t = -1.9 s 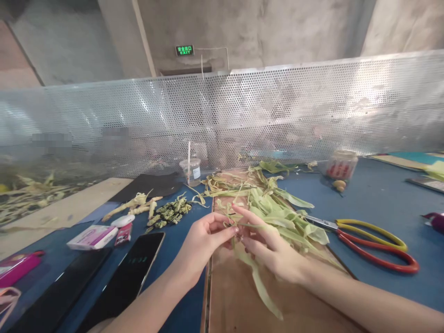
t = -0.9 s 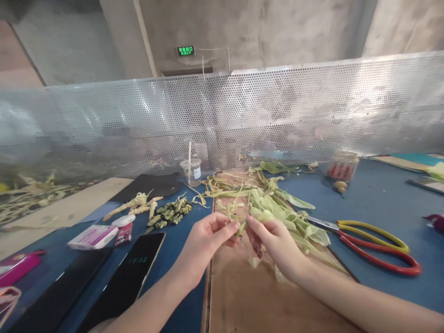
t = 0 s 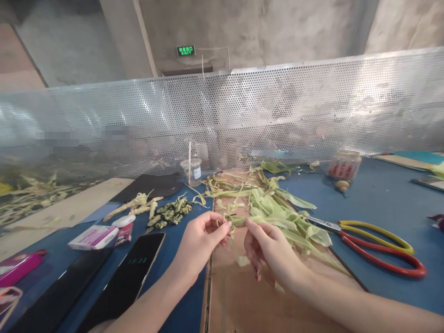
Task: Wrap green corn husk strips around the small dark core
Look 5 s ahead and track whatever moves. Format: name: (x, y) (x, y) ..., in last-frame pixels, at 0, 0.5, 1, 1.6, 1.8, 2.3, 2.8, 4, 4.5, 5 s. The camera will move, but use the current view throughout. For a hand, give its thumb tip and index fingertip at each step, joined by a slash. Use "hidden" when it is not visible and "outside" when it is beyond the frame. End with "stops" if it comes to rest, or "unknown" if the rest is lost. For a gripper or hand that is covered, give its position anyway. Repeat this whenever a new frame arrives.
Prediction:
green corn husk strips woven around a small dark core: (234, 223) (232, 222) (238, 231) (238, 232) (236, 230) (230, 222) (235, 226) (239, 234) (239, 234) (238, 238)
left hand: (231, 223)/(229, 227) (227, 220)/(225, 224) (242, 240)/(244, 245) (241, 239)/(241, 246) (234, 227)/(233, 236) (223, 217)/(222, 226) (230, 223)/(229, 229) (238, 239)/(237, 241) (237, 239)/(236, 243) (240, 242)/(239, 248)
right hand: (247, 220)/(252, 250) (248, 224)/(258, 245) (248, 229)/(245, 236) (246, 223)/(243, 229) (246, 222)/(243, 231) (260, 215)/(266, 229) (260, 225)/(247, 217) (242, 229)/(239, 231) (241, 228)/(242, 230) (236, 231)/(239, 234)

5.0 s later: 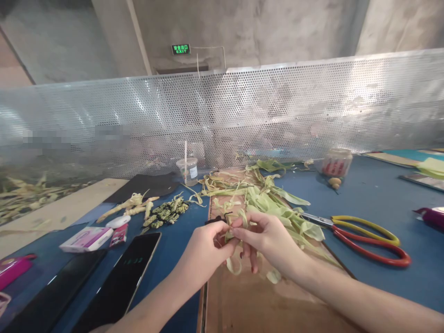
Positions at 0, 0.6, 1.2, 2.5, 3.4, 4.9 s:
green corn husk strips woven around a small dark core: (234, 235) (235, 231) (228, 220) (220, 213) (236, 234) (235, 233)
left hand: (236, 239)/(235, 245) (233, 223)/(242, 233) (225, 216)/(227, 225) (207, 208)/(206, 213) (233, 228)/(234, 236) (230, 225)/(230, 233)
right hand: (232, 228)/(235, 231) (239, 221)/(240, 222) (243, 235)/(234, 211) (253, 207)/(251, 195) (241, 234)/(240, 235) (237, 233)/(240, 235)

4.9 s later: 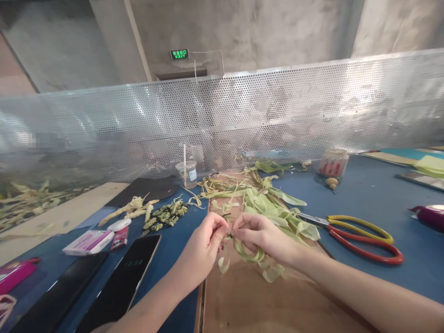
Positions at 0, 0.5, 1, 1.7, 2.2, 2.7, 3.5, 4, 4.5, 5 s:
green corn husk strips woven around a small dark core: (231, 234) (229, 227) (229, 228) (241, 221) (235, 222) (232, 228) (229, 219) (229, 221) (223, 221) (226, 231)
thin green corn husk sliver: hidden hidden hidden (210, 208) (191, 204) (195, 199) hidden hidden hidden hidden
left hand: (226, 226)/(227, 234) (222, 222)/(221, 228) (220, 223)/(221, 227) (193, 202)/(192, 209) (166, 194)/(167, 201) (184, 202)/(182, 201) (226, 225)/(226, 230) (225, 222)/(225, 231) (218, 216)/(218, 224) (226, 221)/(223, 231)
right hand: (233, 233)/(237, 235) (236, 220)/(232, 227) (232, 229)/(236, 235) (244, 219)/(247, 224) (243, 218)/(247, 223) (240, 226)/(244, 231) (241, 217)/(246, 224) (242, 212)/(239, 220) (236, 219)/(234, 228) (227, 241)/(230, 247)

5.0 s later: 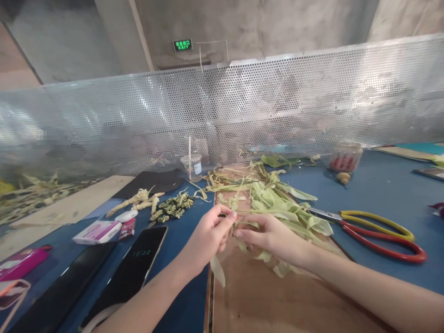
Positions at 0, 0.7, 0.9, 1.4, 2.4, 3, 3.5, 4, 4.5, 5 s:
left hand: (236, 213)/(232, 223) (234, 214)/(231, 223) (235, 214)/(232, 223) (233, 213)/(230, 223) (235, 215)/(237, 204) (233, 214)/(237, 210) (240, 221)/(235, 222) (240, 220)/(235, 226) (235, 215)/(231, 226) (235, 217)/(230, 225)
right hand: (237, 233)/(239, 239) (236, 239)/(242, 250) (241, 221)/(245, 240) (244, 215)/(248, 232) (240, 231)/(243, 227) (243, 222)/(246, 222) (241, 237)/(240, 225) (243, 235)/(239, 211) (240, 233)/(237, 219) (238, 236)/(233, 221)

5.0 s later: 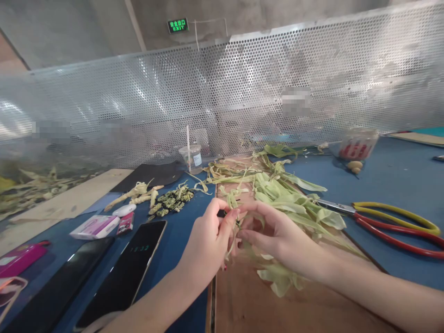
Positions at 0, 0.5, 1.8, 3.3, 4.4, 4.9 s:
green corn husk strips woven around a small dark core: (238, 222) (236, 222) (254, 219) (246, 215) (244, 212) (243, 213)
left hand: (239, 212)/(233, 220) (236, 204)/(230, 218) (251, 228)/(249, 223) (243, 220)/(241, 217) (241, 216)/(240, 225) (243, 214)/(241, 223)
right hand: (242, 233)/(236, 216) (246, 233)/(238, 212) (256, 210)/(256, 219) (258, 221)/(259, 227) (255, 227)/(255, 234) (257, 220)/(251, 224)

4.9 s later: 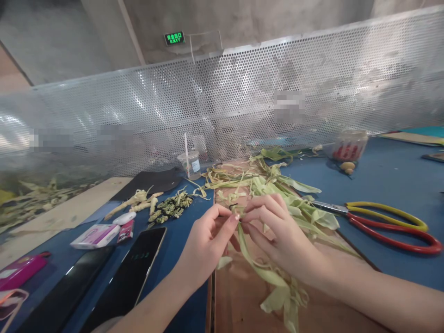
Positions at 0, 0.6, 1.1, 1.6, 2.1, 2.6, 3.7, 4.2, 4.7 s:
green corn husk strips woven around a small dark core: (238, 216) (235, 221) (239, 223) (247, 214) (243, 220) (239, 223) (237, 220) stops
left hand: (237, 218)/(236, 227) (233, 218)/(231, 228) (236, 218)/(237, 226) (246, 239)/(243, 238) (241, 222)/(233, 223) (241, 223)/(235, 218) (243, 224)/(244, 219) (242, 224)/(242, 213) (241, 221)/(240, 213)
right hand: (251, 223)/(245, 227) (250, 227)/(245, 233) (240, 227)/(248, 240) (248, 210)/(250, 221) (242, 218)/(250, 233) (238, 225)/(245, 234) (246, 226)/(243, 214) (238, 250)/(232, 210) (244, 215)/(242, 225)

